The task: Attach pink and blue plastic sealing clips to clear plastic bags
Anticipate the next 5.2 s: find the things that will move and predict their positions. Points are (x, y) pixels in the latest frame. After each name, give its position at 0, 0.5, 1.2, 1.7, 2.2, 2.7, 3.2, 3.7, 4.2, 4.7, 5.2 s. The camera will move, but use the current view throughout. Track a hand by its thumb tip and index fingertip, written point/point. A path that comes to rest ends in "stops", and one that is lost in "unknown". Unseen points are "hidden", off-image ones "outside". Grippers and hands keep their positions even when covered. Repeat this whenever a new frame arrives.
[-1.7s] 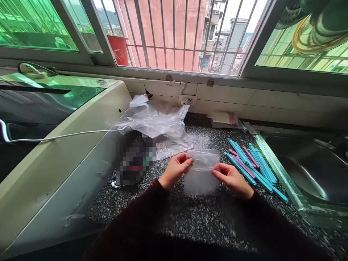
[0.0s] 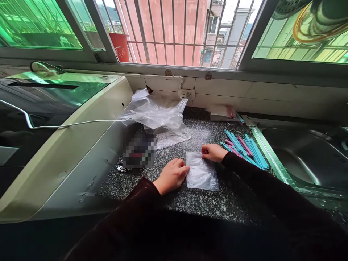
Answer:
small folded clear plastic bag: (202, 172) (200, 174) (199, 181) (196, 183) (199, 160) (200, 162) (201, 164) (194, 155) (194, 156) stops
pink sealing clip: (245, 146) (245, 146) (245, 146) (245, 146) (245, 146) (245, 146) (245, 146) (245, 146) (244, 146) (233, 141) (221, 136)
left hand: (186, 171)/(190, 169) (189, 168)/(186, 162) (185, 174)/(185, 175) (181, 177)/(184, 179) (194, 148)/(193, 150) (202, 158)/(201, 161) (202, 157)/(202, 157) (193, 147)/(194, 150) (194, 148)/(193, 151) stops
right hand: (202, 156)/(203, 156) (204, 168)/(205, 168) (207, 174)/(206, 176) (201, 189)/(203, 189) (206, 159)/(206, 162) (206, 151)/(208, 155) (207, 154)/(208, 155) (196, 166)/(198, 170) (244, 143)/(246, 145) unknown

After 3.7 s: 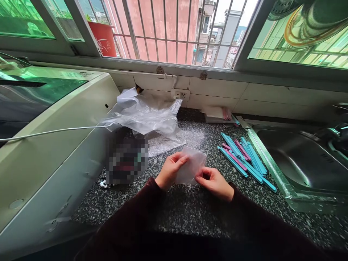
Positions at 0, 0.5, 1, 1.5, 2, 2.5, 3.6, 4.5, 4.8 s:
small folded clear plastic bag: (191, 165) (191, 166) (189, 166) (189, 167) (189, 171) (187, 173) (185, 168) (187, 171) (188, 170)
pink sealing clip: (243, 150) (242, 150) (232, 146) (219, 142) (196, 156) (190, 162) (188, 158) (193, 157) (194, 159)
right hand: (193, 178)/(195, 181) (242, 148)/(243, 149) unknown

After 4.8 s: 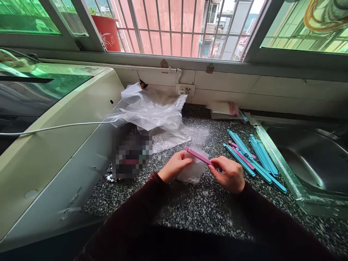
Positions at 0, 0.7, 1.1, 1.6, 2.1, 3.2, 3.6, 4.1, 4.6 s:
pink sealing clip: (198, 156) (197, 159) (198, 157) (197, 158) (199, 155) (214, 157) stops
left hand: (196, 160)/(195, 159) (191, 149)/(190, 160) (189, 150)/(189, 159) (187, 150)/(190, 159) (187, 149)/(190, 157) (184, 147)/(188, 153) (184, 148)/(187, 153) (182, 147)/(182, 156) (187, 149)/(187, 153)
right hand: (210, 164)/(210, 164) (209, 165)/(206, 163) (210, 164)/(207, 163) (211, 164)/(207, 163) (213, 163)/(209, 160) (218, 159)/(217, 156) (218, 160)/(216, 157) (211, 161)/(211, 158) (212, 160)/(212, 158)

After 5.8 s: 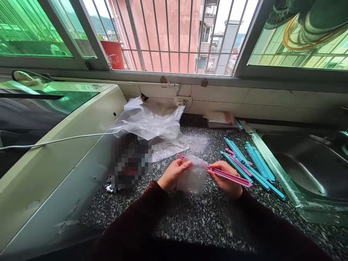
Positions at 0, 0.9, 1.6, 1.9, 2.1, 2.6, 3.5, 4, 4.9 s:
pink sealing clip: (210, 170) (208, 167) (197, 170) (196, 168) (197, 168) (197, 169) (199, 165) (192, 159) (195, 166)
left hand: (192, 161)/(193, 165) (190, 161)/(190, 166) (191, 164)/(192, 171) (194, 167)/(195, 171) (197, 169)/(197, 171) (198, 170)/(197, 174) (194, 166)/(195, 166) (182, 155)/(182, 159) (190, 160)/(190, 163)
right hand: (208, 169)/(209, 168) (212, 172)/(210, 166) (212, 174)/(208, 171) (212, 173)/(209, 168) (211, 172)/(210, 164) (209, 171)/(208, 167) (210, 169)/(211, 165) (208, 172)/(209, 164) (204, 174)/(206, 178)

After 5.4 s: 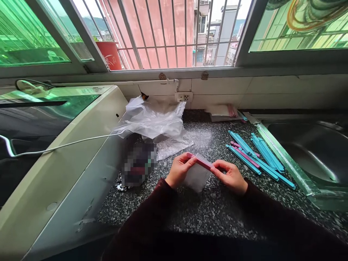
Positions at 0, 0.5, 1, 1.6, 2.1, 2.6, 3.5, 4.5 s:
small folded clear plastic bag: (197, 174) (202, 171) (207, 165) (198, 168) (215, 144) (220, 108) (222, 111) (222, 111)
pink sealing clip: (203, 163) (205, 158) (209, 156) (199, 157) (219, 135) (228, 107) (231, 110) (231, 110)
left hand: (198, 157)/(196, 162) (203, 162)/(201, 167) (205, 167)/(206, 160) (199, 159)/(199, 160) (220, 140)/(216, 139) (219, 113)/(211, 105) (213, 139)/(215, 136) (174, 141)/(176, 141)
right hand: (210, 168)/(211, 171) (213, 164)/(213, 165) (217, 161)/(216, 162) (209, 167)/(210, 159) (226, 143)/(229, 145) (228, 111)/(230, 114) (188, 110)/(190, 111) (204, 139)/(206, 143)

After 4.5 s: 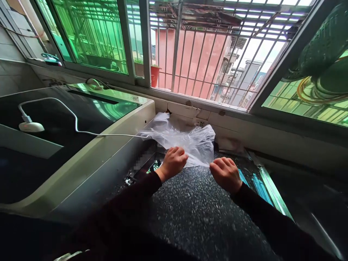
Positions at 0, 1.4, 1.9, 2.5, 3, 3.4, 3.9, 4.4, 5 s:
large clear plastic bag: (197, 151) (203, 218) (207, 215) (206, 207) (208, 211) (213, 203) (218, 195) (211, 184) (214, 185)
left hand: (186, 158)/(187, 159) (193, 186)/(194, 179) (202, 169)/(198, 171) (208, 184)/(200, 185) (212, 193)/(205, 195) (210, 186)/(204, 188) (202, 184)/(198, 184) (191, 167)/(186, 167) (188, 172)/(188, 170)
right hand: (211, 165)/(211, 169) (219, 178)/(218, 177) (216, 172)/(214, 168) (219, 176)/(221, 179) (219, 174)/(217, 173) (233, 162)/(232, 165) (243, 163)/(243, 165) (242, 165)/(243, 168) (247, 164)/(248, 165)

